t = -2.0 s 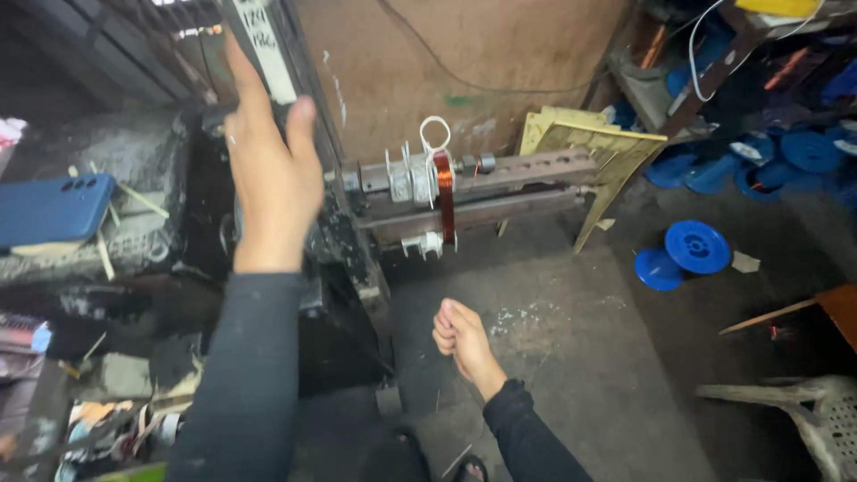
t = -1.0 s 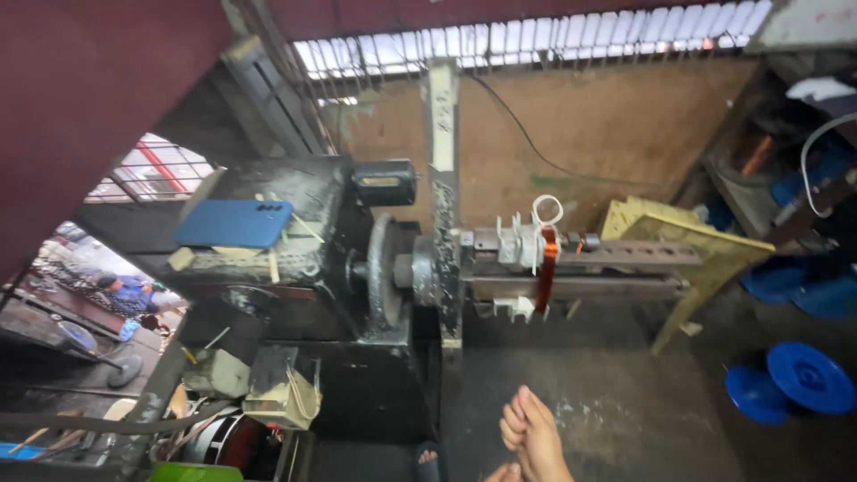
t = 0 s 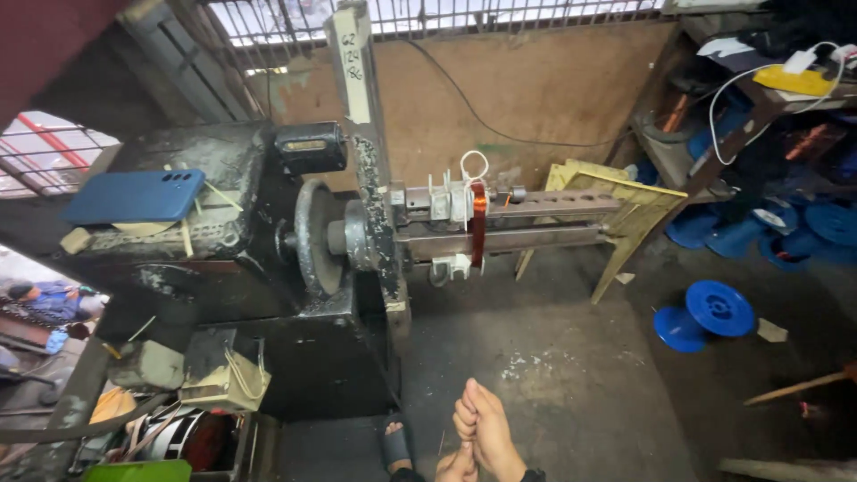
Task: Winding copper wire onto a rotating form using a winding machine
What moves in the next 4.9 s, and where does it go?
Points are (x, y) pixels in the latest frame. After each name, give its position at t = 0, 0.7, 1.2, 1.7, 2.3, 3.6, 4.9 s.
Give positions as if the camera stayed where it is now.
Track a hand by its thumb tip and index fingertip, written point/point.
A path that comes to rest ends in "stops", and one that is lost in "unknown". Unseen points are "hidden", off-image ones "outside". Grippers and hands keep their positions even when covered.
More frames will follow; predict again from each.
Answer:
copper wire strand: (471, 359) (472, 343) (475, 343) (475, 343) (473, 335) (471, 339) (470, 310)
left hand: (470, 438)/(461, 469) (471, 425)/(463, 460) (471, 425)/(467, 460) (472, 425)/(468, 461) (469, 418)/(468, 452) (469, 422)/(469, 456) (464, 409)/(469, 447)
right hand: (472, 379)/(475, 407) (471, 364)/(474, 393) (473, 364)/(478, 393) (473, 364)/(477, 393) (472, 354)/(475, 384) (470, 359)/(474, 389) (471, 328)/(474, 355)

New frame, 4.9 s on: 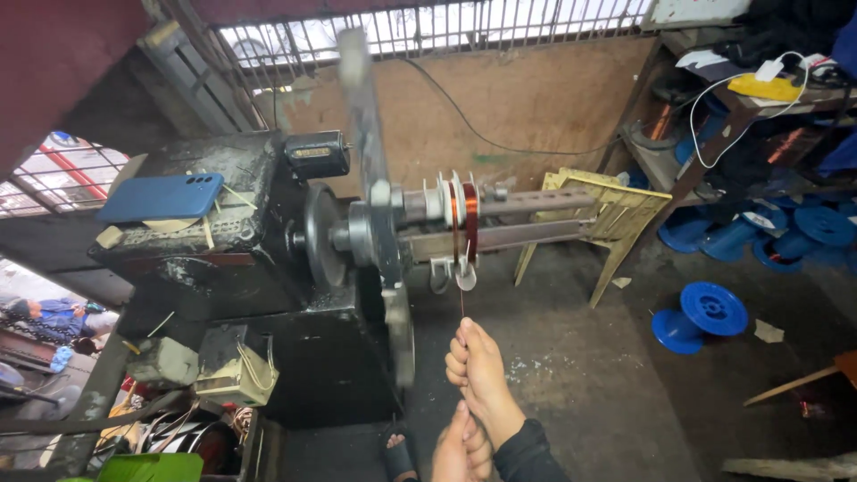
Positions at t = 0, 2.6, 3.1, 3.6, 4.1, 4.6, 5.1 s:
copper wire strand: (463, 305) (464, 331) (466, 313) (467, 309) stops
right hand: (464, 320)/(467, 344) (465, 350)/(468, 376) (465, 335)/(470, 363) (467, 329)/(471, 357) (467, 325)/(470, 352) (466, 322)/(471, 350) (468, 316)/(471, 343)

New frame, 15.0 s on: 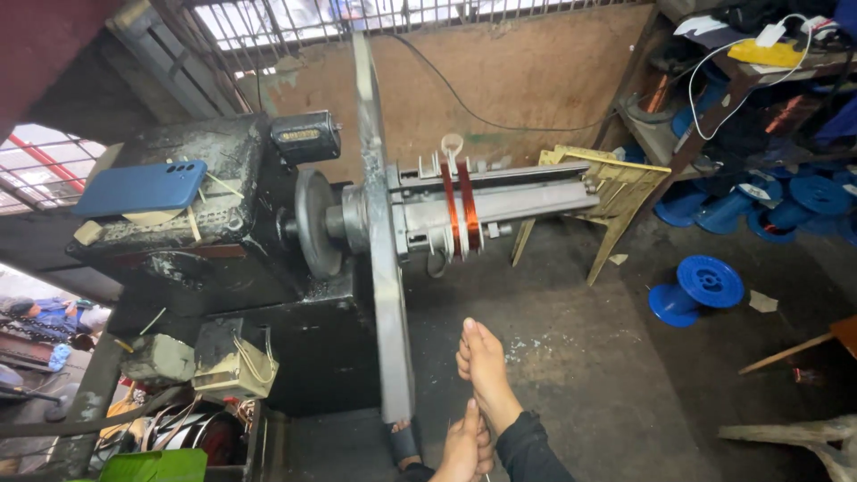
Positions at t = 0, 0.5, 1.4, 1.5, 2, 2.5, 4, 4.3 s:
left hand: (472, 399)/(474, 433) (472, 398)/(476, 431) (474, 383)/(479, 416) (473, 386)/(478, 421) (473, 390)/(473, 423) (470, 387)/(472, 420) (475, 392)/(480, 425) (474, 389)/(477, 425)

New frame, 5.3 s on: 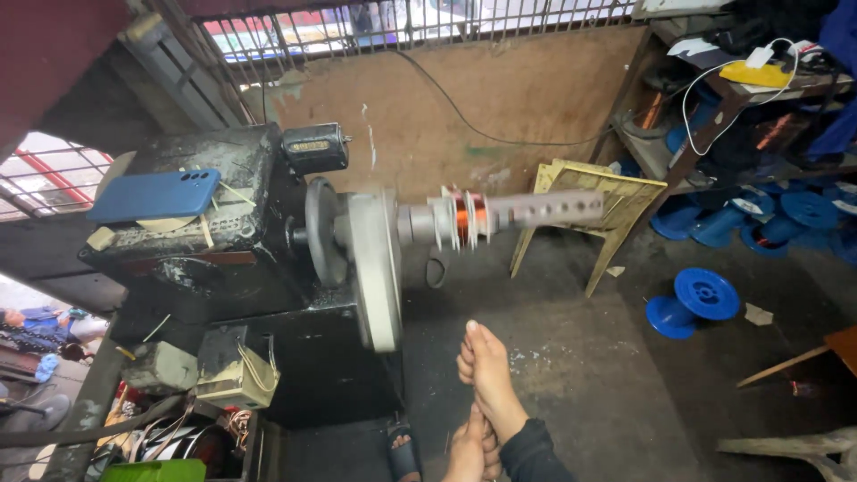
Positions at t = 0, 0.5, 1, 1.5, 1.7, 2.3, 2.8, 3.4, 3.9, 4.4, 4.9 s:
copper wire strand: (469, 305) (472, 303) (470, 307) (467, 321) (469, 321) (469, 325) (466, 334) (468, 335) (469, 337) (468, 340) (472, 333)
left hand: (477, 400)/(479, 435) (477, 398)/(479, 433) (474, 398)/(477, 433) (471, 411)/(475, 444) (474, 415)/(482, 449) (473, 419)/(478, 452) (469, 419)/(475, 452) (470, 420)/(474, 455) (473, 423)/(479, 456) stops
right hand: (471, 319)/(476, 346) (473, 318)/(476, 345) (472, 323)/(475, 350) (469, 337)/(473, 363) (470, 338)/(474, 364) (470, 342)/(475, 367) (468, 352)/(471, 377) stops

